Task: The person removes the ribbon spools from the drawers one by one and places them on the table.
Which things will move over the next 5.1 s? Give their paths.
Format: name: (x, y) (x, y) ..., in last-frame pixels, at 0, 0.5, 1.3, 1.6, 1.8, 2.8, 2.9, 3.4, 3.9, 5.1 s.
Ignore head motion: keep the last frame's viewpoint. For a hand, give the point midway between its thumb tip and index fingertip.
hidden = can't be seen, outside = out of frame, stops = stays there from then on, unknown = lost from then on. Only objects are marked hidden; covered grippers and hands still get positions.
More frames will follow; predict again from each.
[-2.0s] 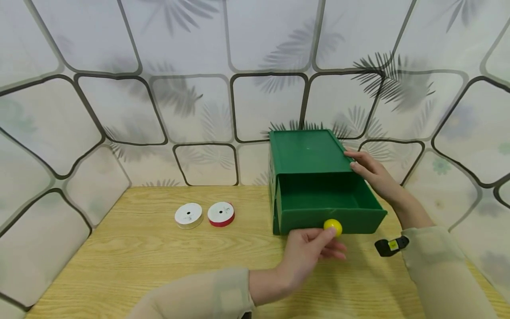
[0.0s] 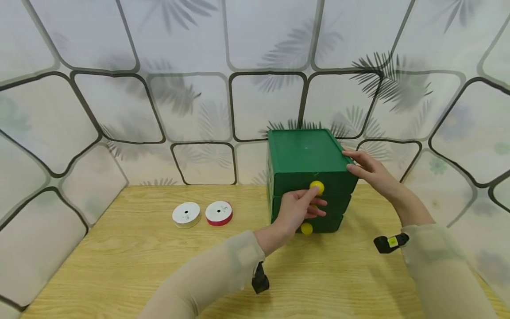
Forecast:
green middle drawer with yellow knob: (331, 206) (331, 206) (312, 205) (312, 208) (313, 211) (319, 229) (320, 231) (322, 238) (325, 243) (325, 243)
left hand: (321, 191) (317, 215) (315, 211) (316, 213) (316, 217) (326, 247) (326, 250) (329, 265) (333, 280) (330, 261)

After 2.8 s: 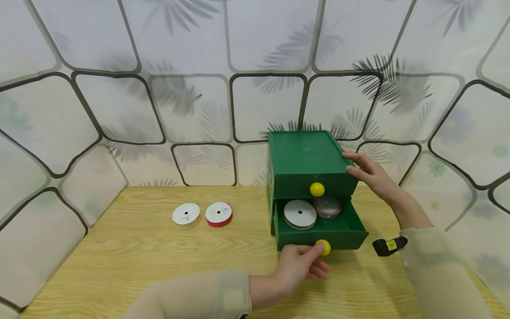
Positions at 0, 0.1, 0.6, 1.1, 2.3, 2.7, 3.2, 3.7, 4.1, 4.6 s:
green middle drawer with yellow knob: (320, 230) (320, 232) (323, 239) (325, 245) stops
white ribbon spool: (300, 214) (300, 214) (300, 214) (300, 214) (300, 214) (300, 214) (300, 214) (300, 214) (300, 214) (304, 235)
left hand: (326, 248) (327, 252) (329, 266) (333, 281) (331, 263) (313, 221) (305, 212) (311, 223) (311, 232) (307, 238)

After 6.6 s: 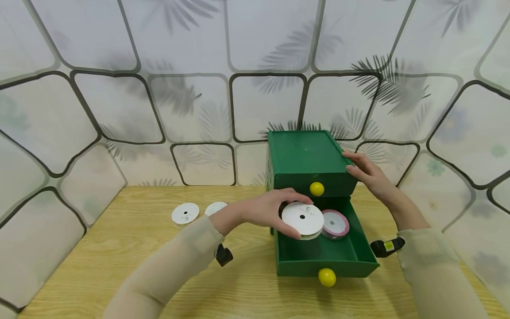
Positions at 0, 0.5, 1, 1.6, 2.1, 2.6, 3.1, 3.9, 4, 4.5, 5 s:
white ribbon spool: (302, 219) (285, 215) (258, 222) (224, 233) (197, 236) (182, 240) (177, 244) stops
left hand: (305, 220) (289, 216) (262, 221) (227, 234) (202, 235) (186, 237) (182, 242) (192, 231) (198, 229) (240, 223) (286, 217)

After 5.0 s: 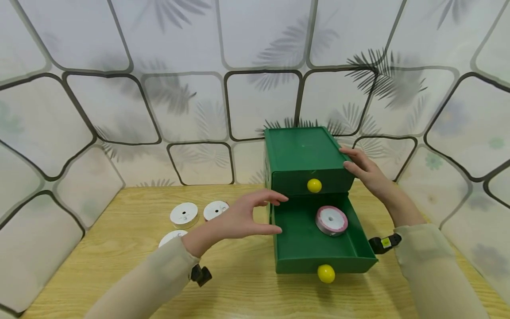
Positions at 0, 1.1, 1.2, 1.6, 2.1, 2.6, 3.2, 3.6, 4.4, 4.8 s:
pink ribbon spool: (331, 220) (331, 220) (331, 220) (332, 221) (333, 227) (333, 231) (331, 228) (328, 224) (297, 219) (259, 217)
left hand: (284, 215) (332, 223) (333, 222) (336, 220) (334, 226) (335, 231) (333, 228) (330, 224) (298, 219) (263, 218)

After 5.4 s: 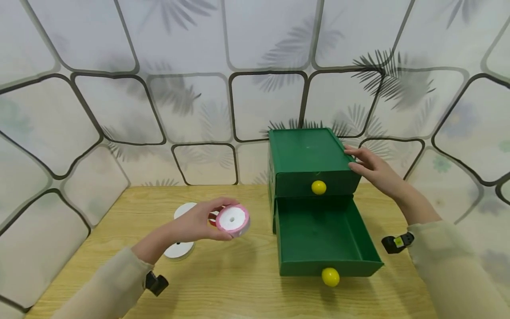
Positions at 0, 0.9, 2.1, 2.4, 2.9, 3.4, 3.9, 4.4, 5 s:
pink ribbon spool: (233, 221) (214, 240) stops
left hand: (237, 220) (218, 240) (216, 241) (224, 234) (254, 263) (286, 293) (321, 292) (338, 288) (339, 277)

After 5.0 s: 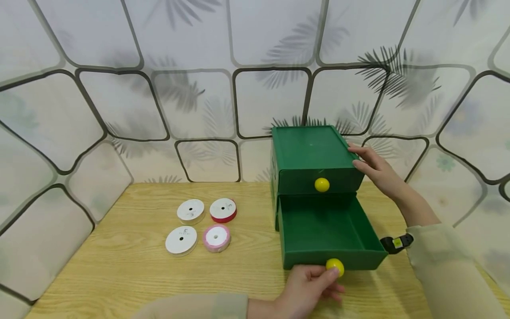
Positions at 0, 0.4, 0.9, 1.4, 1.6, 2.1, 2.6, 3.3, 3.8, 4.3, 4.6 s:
green middle drawer with yellow knob: (330, 234) (328, 229) (322, 219) (318, 211) (318, 208) (317, 203) stops
left hand: (339, 272) (337, 258) (330, 236) (324, 223) (323, 218) (320, 210) (320, 211) (317, 229) stops

